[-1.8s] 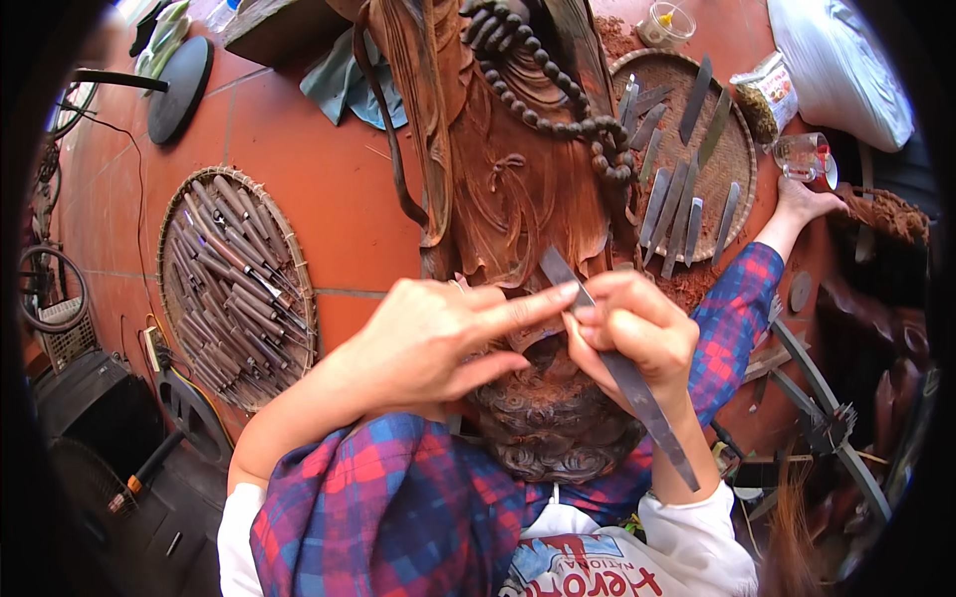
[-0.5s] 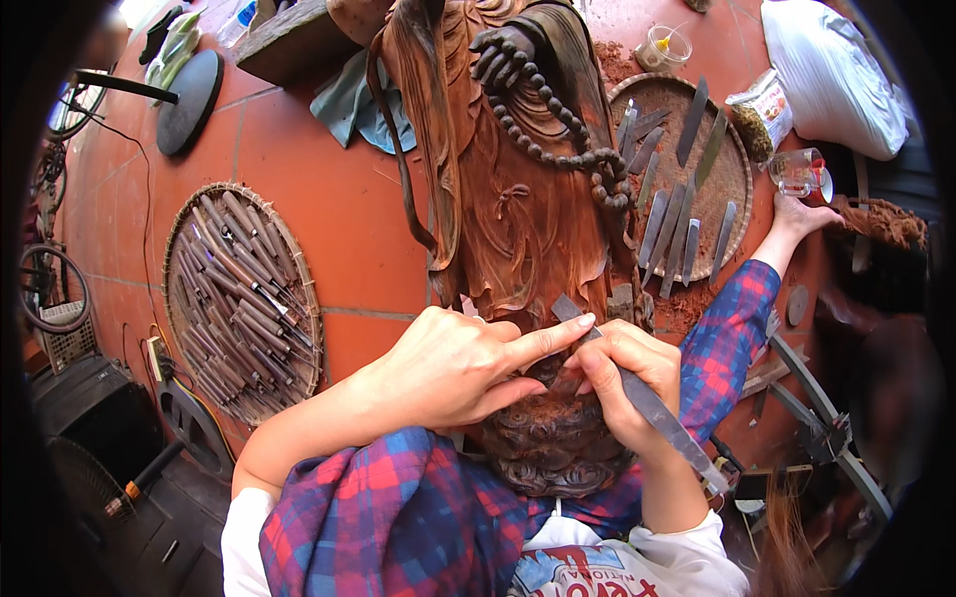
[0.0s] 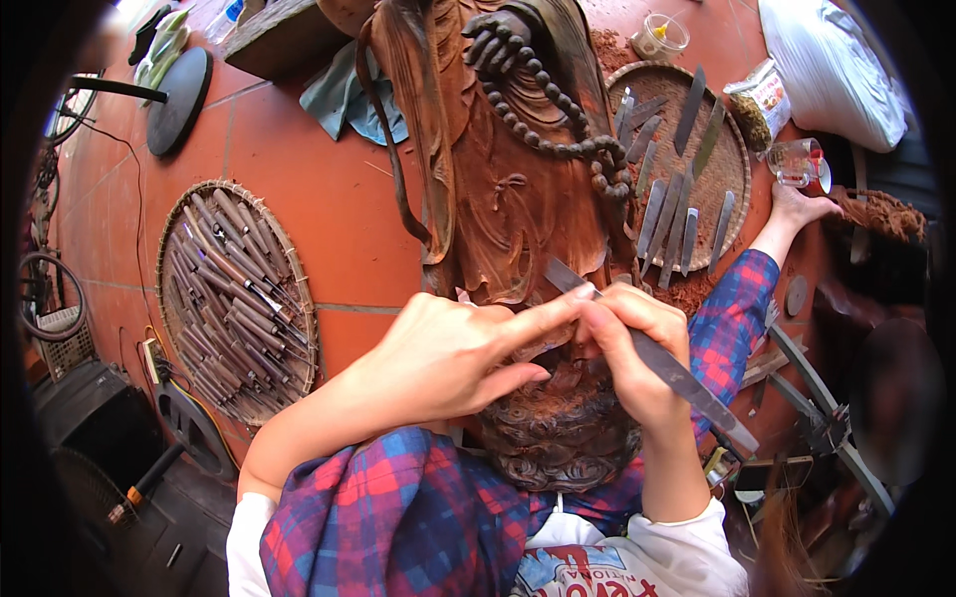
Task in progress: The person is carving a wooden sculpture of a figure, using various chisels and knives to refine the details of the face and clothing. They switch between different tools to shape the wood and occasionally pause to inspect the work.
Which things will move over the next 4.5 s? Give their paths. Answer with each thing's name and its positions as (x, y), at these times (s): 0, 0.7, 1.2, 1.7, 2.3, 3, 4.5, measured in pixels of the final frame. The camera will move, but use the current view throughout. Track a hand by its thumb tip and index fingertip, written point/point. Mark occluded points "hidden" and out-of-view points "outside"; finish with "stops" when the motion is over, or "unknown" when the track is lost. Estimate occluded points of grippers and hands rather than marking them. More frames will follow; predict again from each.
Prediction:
flat steel scraper with square tip and tapered tail: (654, 358) (669, 367) (668, 362) (625, 380) (612, 391) (665, 432) (593, 433)
left hand: (540, 379)/(587, 290) (541, 376)/(593, 291) (544, 381)/(593, 301) (530, 378)/(583, 289) (519, 379)/(567, 288) (511, 437)/(580, 364) (500, 414)/(562, 346)
right hand: (587, 313)/(585, 325) (592, 306)/(587, 320) (598, 312)/(595, 328) (571, 331)/(571, 325) (567, 326)/(601, 354) (611, 389)/(645, 407) (557, 377)/(581, 400)

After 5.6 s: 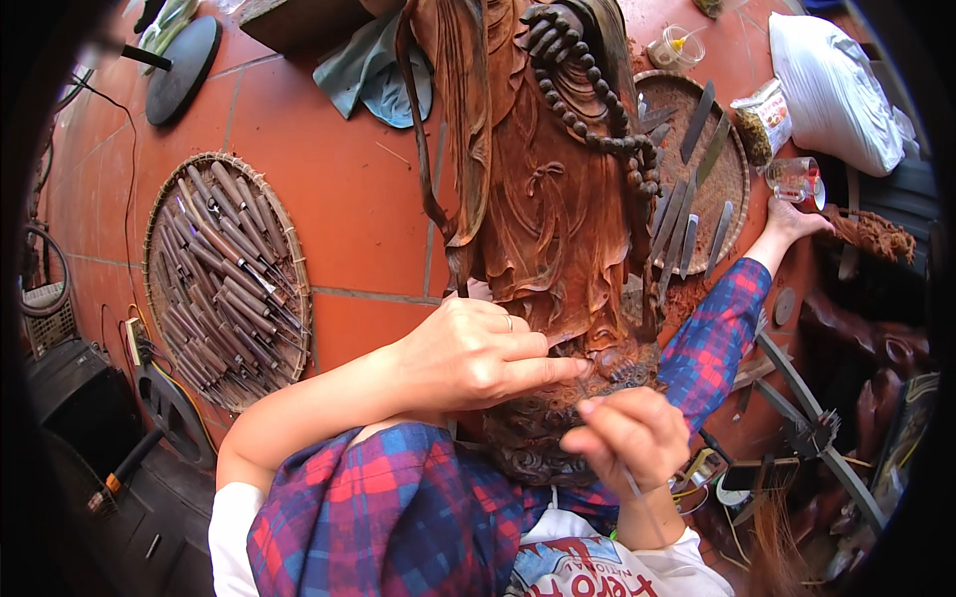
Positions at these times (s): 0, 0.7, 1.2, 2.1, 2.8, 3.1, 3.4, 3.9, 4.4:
flat steel scraper with square tip and tapered tail: (627, 475) (567, 434) (726, 380) (709, 222) stops
flat steel blade with rounded end: (719, 236) (719, 236) (719, 236) (719, 226) (744, 239) (708, 338) (715, 347) (720, 323) (722, 320)
left hand: (528, 390)/(582, 360) (532, 367)/(559, 352) (499, 319)/(505, 292) (348, 252)/(377, 238) (391, 268)/(409, 258) (422, 275)/(432, 270) (459, 323)/(464, 321) (443, 339)/(474, 303) (455, 335)/(465, 301)
right hand: (544, 441)/(581, 410) (506, 499)/(548, 466) (777, 429)/(697, 364) (710, 231)/(721, 232) (745, 229)/(743, 234) (727, 312)/(695, 296) (688, 359)/(701, 339) (631, 297)/(632, 296) (623, 295)/(624, 287)

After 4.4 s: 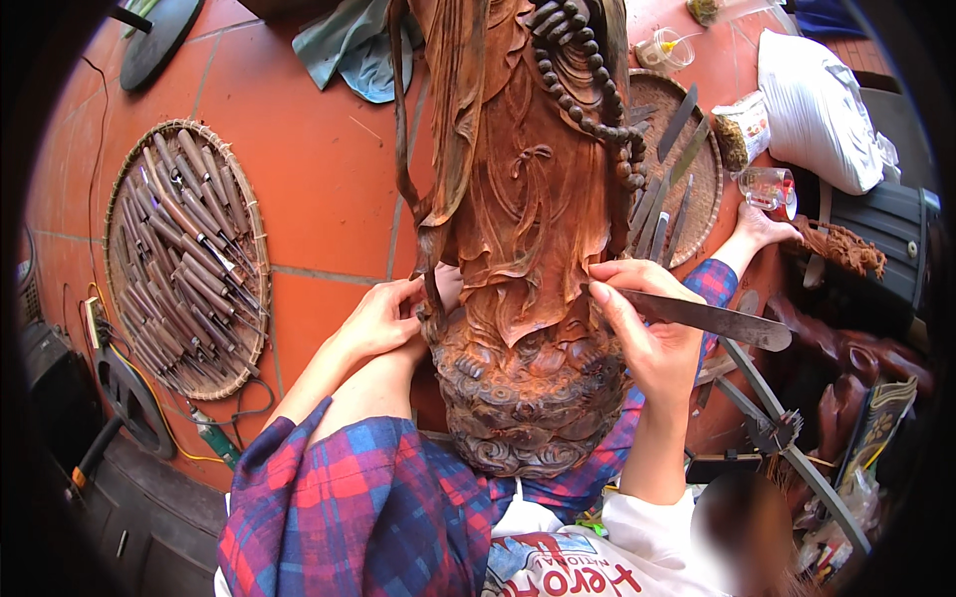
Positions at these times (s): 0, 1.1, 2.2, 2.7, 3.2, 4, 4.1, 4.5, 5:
flat steel blade with rounded end: (699, 316) (689, 320) (694, 309) (697, 316) (662, 457) (639, 492) (640, 498) (639, 506) (658, 506)
left hand: (418, 321)/(428, 286) (412, 317)/(420, 293) (408, 322)/(434, 280) (418, 319)/(430, 283) (344, 299)/(353, 318) (460, 443)/(483, 447) (420, 431)/(447, 441) (424, 390)/(442, 393) (459, 410)/(452, 405)
right hand: (598, 287)/(600, 278) (598, 285)/(600, 278) (600, 281)/(601, 274) (592, 286)/(597, 280) (595, 395)/(587, 394) (583, 413)/(574, 414) (588, 415)/(581, 414) (592, 418)/(581, 411) (606, 442)/(584, 422)

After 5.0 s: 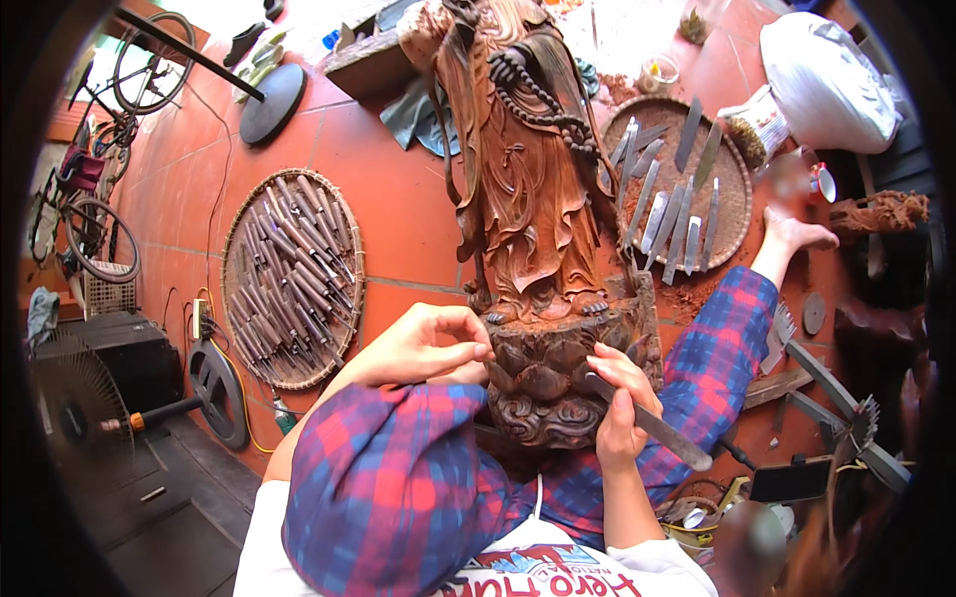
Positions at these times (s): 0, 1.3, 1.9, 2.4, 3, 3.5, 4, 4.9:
flat steel blade with rounded end: (651, 424) (733, 222) stops
narrow steel blade with bright tip: (621, 145) (621, 145) (621, 145) (621, 145) (633, 140) (669, 155) (623, 155) (623, 155)
left hand: (484, 351)/(482, 352) (485, 312)/(492, 303) (496, 303)/(502, 292) (497, 299)/(503, 295) (488, 297)/(493, 297) (494, 297)/(500, 296) (490, 295)/(496, 295) (497, 300)/(503, 299)
right hand: (620, 391)/(599, 373) (718, 234)/(731, 234) (686, 227)/(692, 233) (662, 218)/(669, 223) (613, 165)/(620, 176) (646, 185)/(649, 190) (671, 219)/(674, 216) (670, 236)/(679, 240)

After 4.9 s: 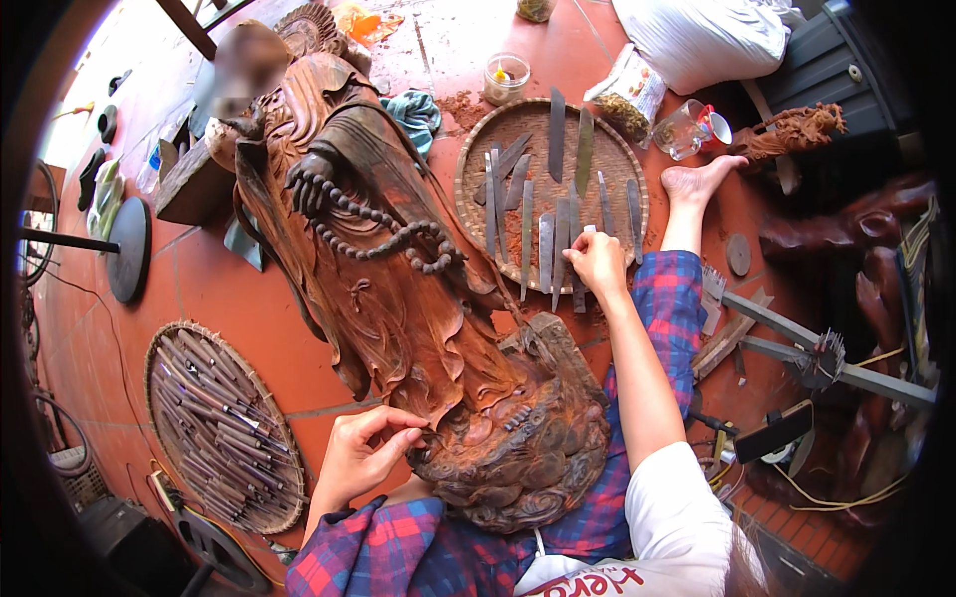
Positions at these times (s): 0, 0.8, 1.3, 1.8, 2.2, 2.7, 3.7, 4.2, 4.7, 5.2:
long dark pointed steel blade: (577, 243) (577, 243) (597, 247) (591, 317) (634, 341) (535, 310) (334, 400) (345, 392) (346, 405) (348, 391)
left hand: (414, 429)/(419, 425) (405, 432)/(410, 427) (410, 433)/(414, 427) (431, 432)/(437, 421) (496, 451)/(504, 436) (504, 424)/(552, 327) (427, 298)/(488, 269) (432, 301)/(500, 274) (452, 324)/(514, 306) (431, 298)/(497, 278)
right hand: (565, 251)/(576, 251) (559, 246)/(567, 248) (569, 258)/(581, 262) (647, 287)/(663, 206) (740, 288)/(697, 244) (485, 285)/(467, 228) (449, 288)/(426, 272) (457, 291)/(425, 274) (468, 312)/(442, 299) (449, 286)/(423, 272)

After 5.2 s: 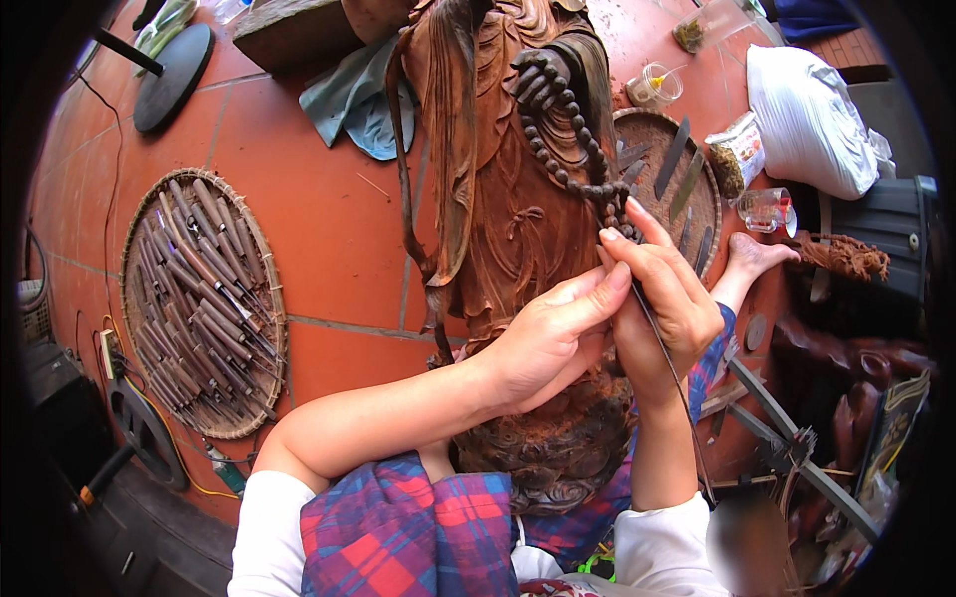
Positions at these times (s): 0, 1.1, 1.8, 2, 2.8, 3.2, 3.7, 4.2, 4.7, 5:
long dark pointed steel blade: (663, 346) (678, 383) (674, 353) (667, 350) (685, 352) (687, 384) (679, 363) (691, 393) (766, 325) (676, 272)
left hand: (613, 263)/(658, 270) (622, 306)/(659, 310) (617, 268)/(658, 268) (611, 261)/(658, 262) (627, 274)/(662, 280) (621, 313)/(656, 318) (625, 304)/(656, 315) (619, 388)/(630, 374) (455, 354)/(465, 344) (466, 365)/(473, 358)
right hand: (617, 257)/(613, 233) (624, 302)/(618, 283) (620, 264)/(618, 238) (616, 258)/(613, 234) (622, 280)/(624, 249) (626, 316)/(621, 289) (628, 306)/(625, 281) (638, 349)/(660, 328) (723, 309)/(713, 322) (665, 298)/(672, 293)

